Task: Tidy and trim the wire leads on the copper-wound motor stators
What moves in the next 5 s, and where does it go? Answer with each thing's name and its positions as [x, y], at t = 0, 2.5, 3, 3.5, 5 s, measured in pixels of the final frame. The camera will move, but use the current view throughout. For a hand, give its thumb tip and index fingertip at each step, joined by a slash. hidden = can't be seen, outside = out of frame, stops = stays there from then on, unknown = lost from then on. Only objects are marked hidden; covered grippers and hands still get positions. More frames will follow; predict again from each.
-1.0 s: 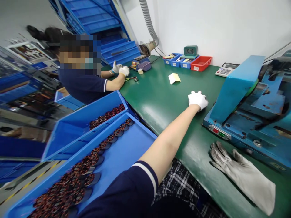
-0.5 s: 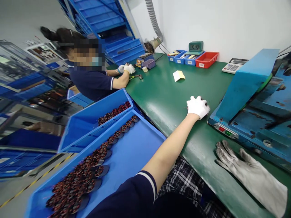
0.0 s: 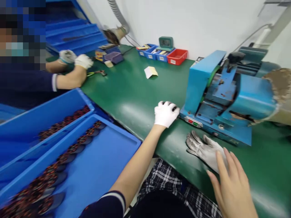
copper-wound motor stator: hidden [169, 120] [169, 120] [195, 150] [205, 167]

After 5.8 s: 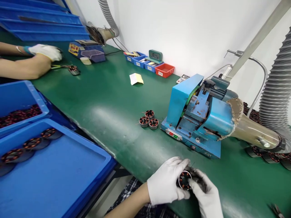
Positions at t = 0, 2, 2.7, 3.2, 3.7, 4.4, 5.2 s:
left hand: [188, 197]/[191, 162] [186, 202]/[190, 163] [187, 194]/[189, 173] [189, 196]/[187, 175] [185, 194]/[189, 167] outside/[207, 170] [187, 184]/[190, 182]

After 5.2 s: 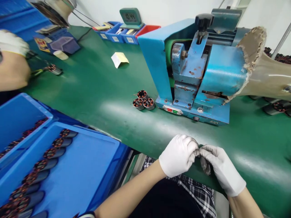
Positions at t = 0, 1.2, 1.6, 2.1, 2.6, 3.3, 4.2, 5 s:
copper-wound motor stator: hidden hidden [193, 151] [189, 153] [196, 168] [191, 162] [185, 150] hidden
yellow-handled cutting pliers: outside outside outside outside outside outside outside [237, 168]
left hand: [193, 153]/[196, 151] [194, 155]/[196, 155] [194, 155]/[199, 148] [194, 170]/[194, 145] [195, 170]/[206, 156] [199, 172]/[209, 165] [186, 160]/[189, 145] [192, 152]/[195, 154]
right hand: [198, 149]/[200, 161] [209, 158]/[207, 152] [203, 156]/[197, 152] [207, 155]/[196, 152] [209, 158]/[206, 165] [210, 161]/[206, 161] [214, 152]/[203, 152] unknown

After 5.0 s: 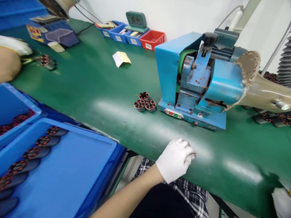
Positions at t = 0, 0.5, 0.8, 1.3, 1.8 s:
yellow-handled cutting pliers: [232, 172] [203, 171] [203, 172] [209, 171] [265, 174]
left hand: [192, 156]/[193, 157] [190, 156]/[192, 157] [190, 157]/[192, 157] [190, 157]/[192, 158] [188, 160]/[194, 150]

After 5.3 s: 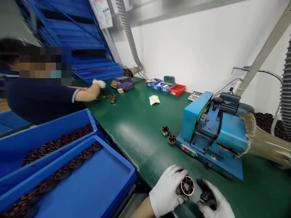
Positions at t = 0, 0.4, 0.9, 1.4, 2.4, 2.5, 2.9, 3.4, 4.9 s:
copper-wound motor stator: [187, 186] [195, 197] [196, 197] [195, 197] [193, 194] [193, 194] [190, 192] [190, 195] hidden
left hand: [187, 204]/[187, 172] [200, 212]/[201, 175] outside/[203, 179] outside/[203, 181] [204, 215]/[199, 191] [204, 217]/[198, 190] [199, 216]/[199, 192] outside/[196, 191] outside/[215, 187]
right hand: [199, 197]/[201, 182] [197, 192]/[196, 188] [209, 195]/[211, 186] [225, 191]/[229, 188] [207, 213]/[204, 216] [210, 209]/[209, 213] [195, 204]/[194, 208] [214, 197]/[214, 199] outside/[199, 206]

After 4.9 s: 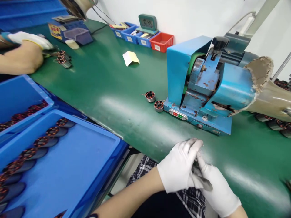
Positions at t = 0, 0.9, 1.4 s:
left hand: [209, 189]/[205, 144] [196, 167]/[199, 165] [195, 167]/[198, 166]
right hand: [196, 173]/[187, 157] [210, 164]/[209, 163] [218, 173]/[219, 170]

